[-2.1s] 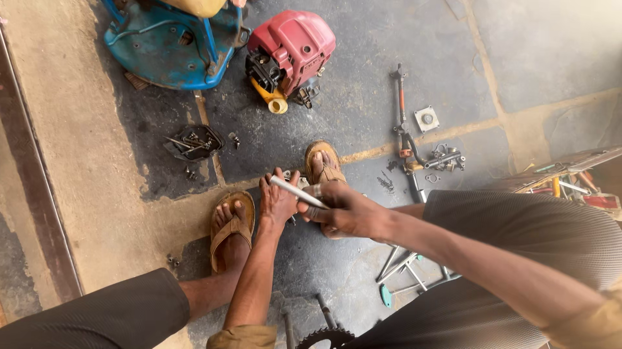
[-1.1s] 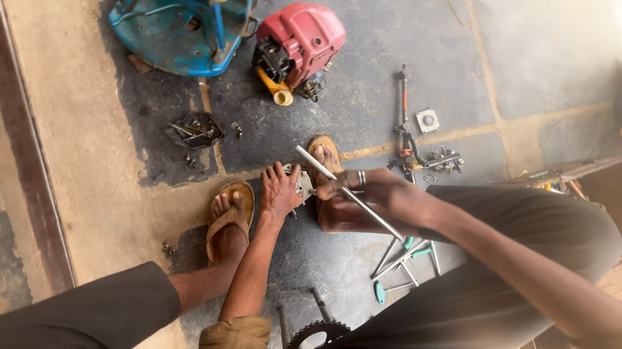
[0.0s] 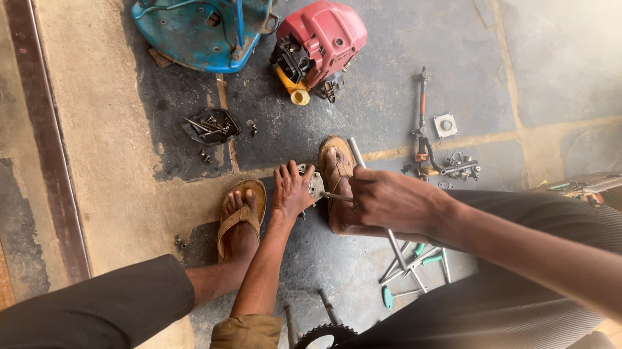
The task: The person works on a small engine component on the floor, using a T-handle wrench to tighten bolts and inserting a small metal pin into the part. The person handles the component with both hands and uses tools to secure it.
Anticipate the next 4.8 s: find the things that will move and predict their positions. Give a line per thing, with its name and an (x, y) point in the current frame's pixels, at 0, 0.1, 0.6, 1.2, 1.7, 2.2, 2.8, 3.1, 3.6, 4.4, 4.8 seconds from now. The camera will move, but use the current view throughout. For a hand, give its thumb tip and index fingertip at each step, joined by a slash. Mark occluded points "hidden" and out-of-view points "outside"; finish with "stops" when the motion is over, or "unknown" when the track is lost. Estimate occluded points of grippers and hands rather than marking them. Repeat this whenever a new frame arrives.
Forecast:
steel T-handle wrench: (376, 204) (376, 202) (387, 183) (384, 178) (348, 168) (343, 158) (372, 165) (359, 174) (356, 176) (369, 174) (380, 220)
left hand: (318, 194)/(312, 163) (317, 196)/(311, 165) (317, 194)/(312, 165) (320, 192)/(313, 164) (322, 191)/(313, 161) (320, 192)/(312, 160) (321, 192)/(311, 160) (319, 195)/(311, 162) (317, 197)/(311, 165) (327, 185)/(312, 159) (316, 181)/(307, 163)
right hand: (363, 221)/(379, 208) (365, 215)/(374, 206) (390, 193)/(390, 188) (386, 185)/(383, 179) (325, 167)/(324, 164) (345, 129)/(355, 123) (348, 170)/(378, 167) (338, 171)/(366, 179) (341, 174)/(355, 182) (376, 173)/(381, 184) (377, 218)/(381, 225)

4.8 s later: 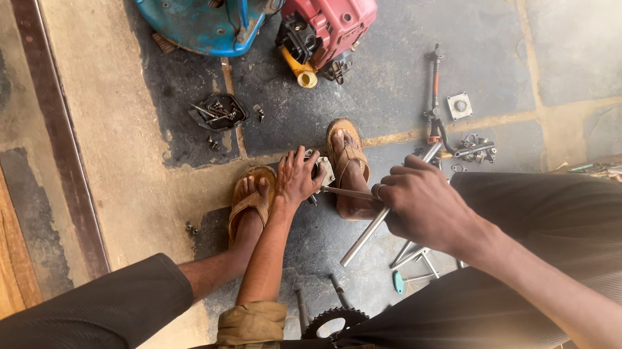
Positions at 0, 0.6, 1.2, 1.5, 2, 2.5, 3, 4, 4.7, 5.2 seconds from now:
steel T-handle wrench: (391, 204) (382, 213) (385, 218) (356, 226) (358, 204) (351, 215) (353, 213) (375, 218) (375, 229) (366, 210)
left hand: (325, 166)/(316, 148) (324, 164)/(317, 148) (326, 164)/(318, 148) (326, 164)/(318, 148) (326, 163)/(317, 148) (335, 167)/(323, 146) (332, 166)/(323, 147) (339, 178)/(325, 149) (339, 177)/(327, 151) (329, 174)/(321, 146)
right hand: (387, 201)/(392, 208) (388, 219)/(381, 214) (386, 215)/(374, 210) (347, 231)/(333, 209) (352, 238)/(354, 214) (328, 219)/(322, 191) (375, 188)/(349, 216) (358, 213)/(383, 213) (370, 234)/(385, 235) (358, 207)/(346, 205)

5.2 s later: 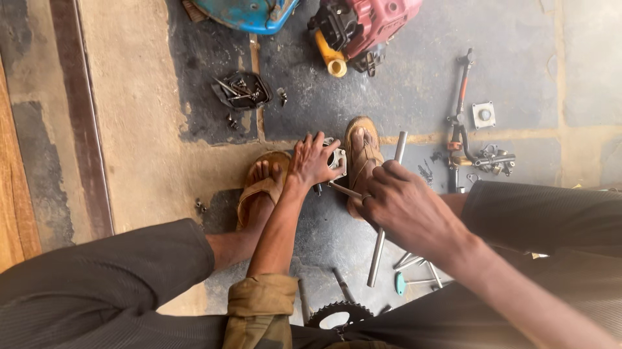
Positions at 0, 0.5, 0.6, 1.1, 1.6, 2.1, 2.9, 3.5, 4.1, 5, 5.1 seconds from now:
steel T-handle wrench: (387, 207) (416, 206) (417, 201) (421, 200) (417, 201) (399, 210) (414, 173) (408, 148) (404, 152) (392, 163) (398, 171)
right hand: (379, 203)/(366, 200) (418, 210)/(409, 209) (414, 207)/(404, 202) (424, 202)/(411, 203) (393, 199)/(417, 201) (380, 183)/(393, 212) (385, 205)/(411, 180) (390, 152)/(396, 151) (390, 207)/(375, 165) (371, 214)/(381, 187) (383, 217)/(383, 195)

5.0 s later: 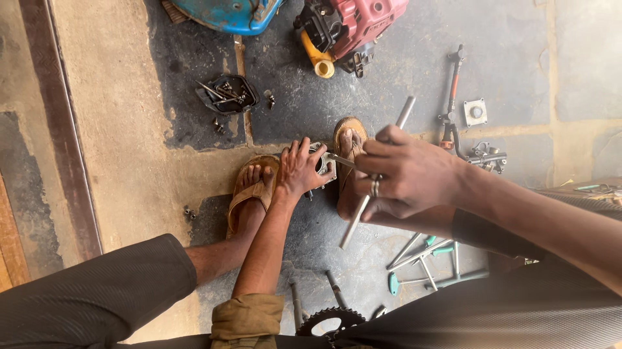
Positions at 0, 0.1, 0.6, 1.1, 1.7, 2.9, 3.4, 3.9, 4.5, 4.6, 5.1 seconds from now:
steel T-handle wrench: (377, 173) (382, 181) (384, 164) (363, 166) (369, 145) (439, 199) stops
metal engine housing with shaft: (321, 166) (321, 166) (319, 166) (317, 166) (320, 166) (314, 139) (334, 131) (347, 142) (327, 181) (326, 185) (329, 186)
left hand: (333, 177)/(323, 144) (333, 177)/(322, 145) (332, 177)/(321, 146) (332, 182)/(321, 149) (330, 170)/(321, 144) (291, 128)/(300, 133) (329, 129)/(340, 130) (338, 127)/(350, 130) (302, 138)/(305, 141) (311, 138)/(313, 142) (339, 157)/(331, 155)
right hand: (360, 222)/(369, 194) (371, 225)/(370, 203) (362, 192)/(373, 173) (349, 183)/(347, 156) (351, 167)/(360, 157) (530, 171)/(529, 132) (505, 161)/(489, 99) (360, 169)/(356, 105) (319, 191)/(343, 156) (317, 196)/(348, 158) (340, 193)/(345, 161)

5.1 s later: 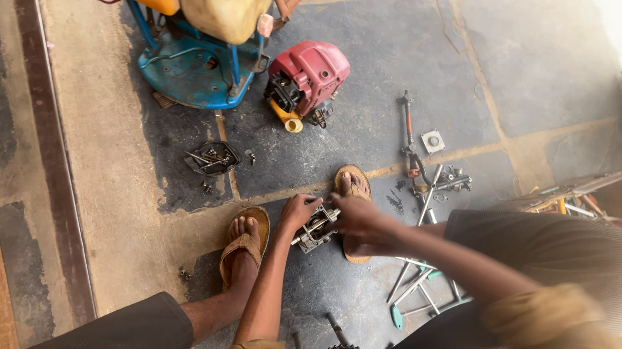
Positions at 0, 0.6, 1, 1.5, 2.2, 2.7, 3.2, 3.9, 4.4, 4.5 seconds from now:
square metal cover plate: (433, 142) (433, 142) (424, 143) (435, 117) (338, 226) (322, 228) (321, 228) (325, 226) (315, 228) (317, 228)
left hand: (322, 200)/(316, 199) (310, 198)/(301, 196) (284, 202)/(284, 203) (320, 193)/(313, 189) (286, 204)/(288, 198) (288, 201)/(291, 198) (289, 201)/(291, 199) (323, 240)/(308, 214) (328, 250)/(312, 222) (327, 246)/(309, 221)
right hand: (326, 231)/(326, 202) (449, 142)/(452, 129) (410, 153)/(418, 129) (443, 98)/(412, 107) (332, 239)/(332, 213) (315, 239)/(317, 213) (314, 238)/(318, 214) (332, 209)/(330, 204) (319, 175)/(321, 163) (306, 193)/(312, 181)

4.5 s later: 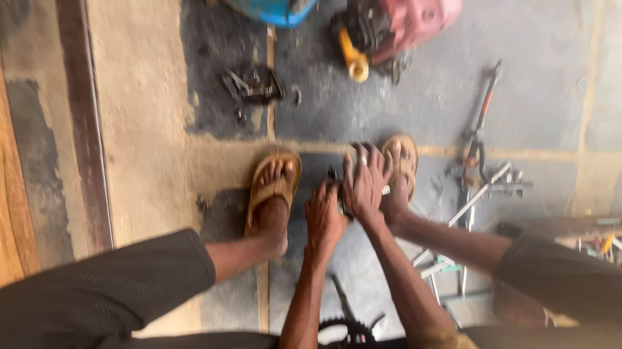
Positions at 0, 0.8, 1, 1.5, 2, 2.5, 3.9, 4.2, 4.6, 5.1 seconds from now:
metal engine housing with shaft: (345, 197) (356, 196) (358, 196) (357, 197) (356, 198) (354, 196) (348, 194) stops
left hand: (349, 211)/(339, 181) (351, 186)/(344, 184) (354, 185)/(346, 182) (351, 189)/(343, 184) (349, 188)/(345, 183) (345, 186)/(342, 181) (321, 174)/(310, 161) (264, 131)/(255, 124) (238, 140)/(227, 122) (246, 122)/(240, 115)
right hand: (348, 154)/(357, 141) (373, 168)/(373, 168) (369, 188)/(369, 179) (370, 193)/(369, 180) (367, 192)/(368, 181) (364, 190)/(364, 178) (356, 195)/(354, 161) (341, 193)/(344, 159) (423, 271)/(422, 222) (434, 287)/(426, 244)

